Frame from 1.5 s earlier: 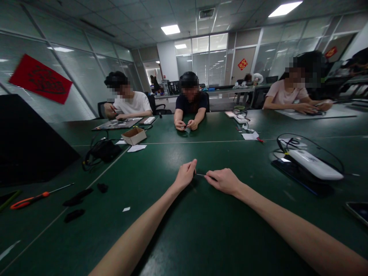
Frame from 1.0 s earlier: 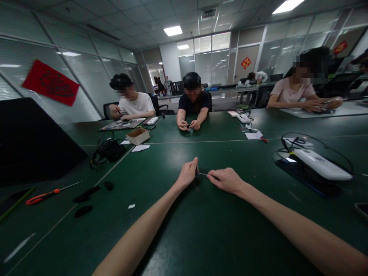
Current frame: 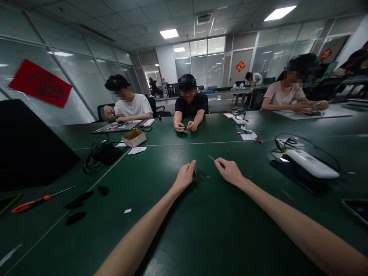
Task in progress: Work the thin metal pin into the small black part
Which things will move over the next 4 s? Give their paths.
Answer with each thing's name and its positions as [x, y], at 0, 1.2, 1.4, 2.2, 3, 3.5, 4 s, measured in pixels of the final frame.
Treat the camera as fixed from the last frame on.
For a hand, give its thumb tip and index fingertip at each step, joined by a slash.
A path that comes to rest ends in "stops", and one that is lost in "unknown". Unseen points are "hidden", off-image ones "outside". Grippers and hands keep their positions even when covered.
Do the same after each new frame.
thin metal pin tool with black handle: [217, 161] [207, 179] stops
right hand: [216, 166]/[213, 168] [209, 180]/[210, 182] stops

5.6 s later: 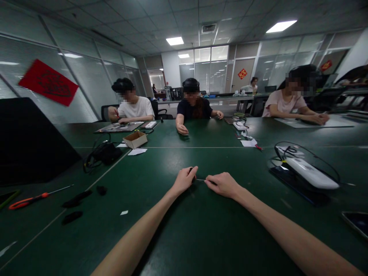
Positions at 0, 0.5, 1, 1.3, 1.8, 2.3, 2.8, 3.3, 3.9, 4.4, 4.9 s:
thin metal pin tool with black handle: [206, 180] [205, 179] [206, 180] [206, 181] [206, 181] [206, 182] [207, 182] [212, 172] [207, 181] [206, 181] [204, 182]
right hand: [208, 182]/[208, 183] [209, 175]/[209, 178] [208, 182]/[207, 183] [208, 183]/[207, 184] [207, 183]/[207, 184] [208, 183]/[208, 184] [208, 184]/[208, 184] [213, 172]/[211, 175] [208, 183]/[208, 183] [208, 185]/[208, 184] [204, 183]/[204, 185]

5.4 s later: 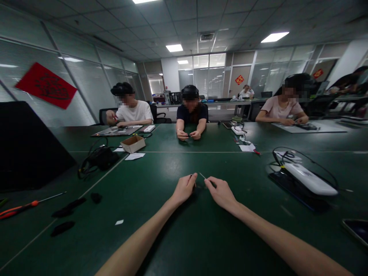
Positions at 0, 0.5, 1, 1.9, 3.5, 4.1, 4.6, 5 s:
thin metal pin tool with black handle: [207, 180] [206, 182] [203, 185] [203, 184] [198, 188] [196, 189] [200, 185] [223, 164]
small black part: [194, 184] [191, 182] [188, 181] [189, 182] [187, 180] [187, 179] [194, 178] [193, 191]
left hand: [193, 174]/[194, 185] [189, 171]/[192, 183] [186, 170]/[190, 181] [190, 171]/[191, 183] [183, 168]/[190, 181] [184, 168]/[189, 182] stops
right hand: [207, 181]/[205, 187] [207, 186]/[206, 183] [206, 191]/[203, 184] [208, 188]/[203, 183] [199, 191]/[195, 185] [196, 190]/[193, 186] [200, 184]/[197, 185] [222, 166]/[219, 165]

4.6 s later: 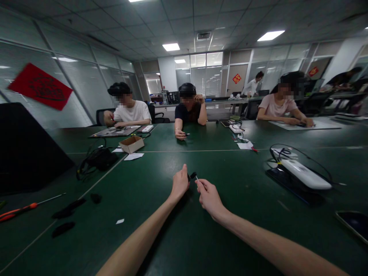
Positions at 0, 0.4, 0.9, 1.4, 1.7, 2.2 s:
thin metal pin tool with black handle: [199, 182] [222, 162] [214, 171] [212, 173] stops
small black part: [193, 176] [192, 189] [192, 189] [189, 188] [191, 185] [189, 181]
left hand: [186, 167]/[190, 182] [185, 167]/[189, 179] [185, 173]/[186, 175] [193, 191]/[193, 189] [195, 186]/[193, 187] [196, 183]/[193, 182]
right hand: [199, 182]/[196, 182] [220, 163]/[217, 163] [214, 173]/[212, 171] [213, 176]/[211, 174] stops

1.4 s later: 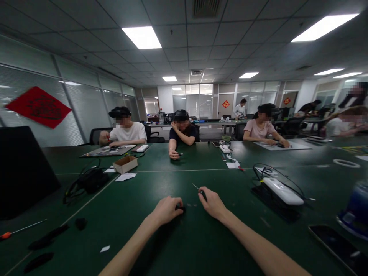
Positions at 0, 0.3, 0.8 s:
left hand: [183, 210]/[183, 207] [185, 204]/[184, 206] [186, 201]/[184, 201]

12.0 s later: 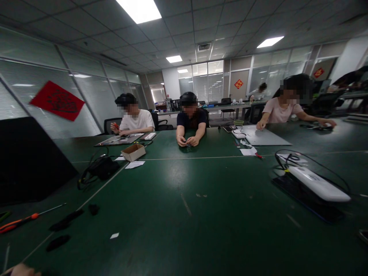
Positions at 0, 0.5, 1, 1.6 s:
thin metal pin tool with black handle: hidden hidden [164, 185] [202, 186]
small black part: hidden hidden [135, 218] [183, 178]

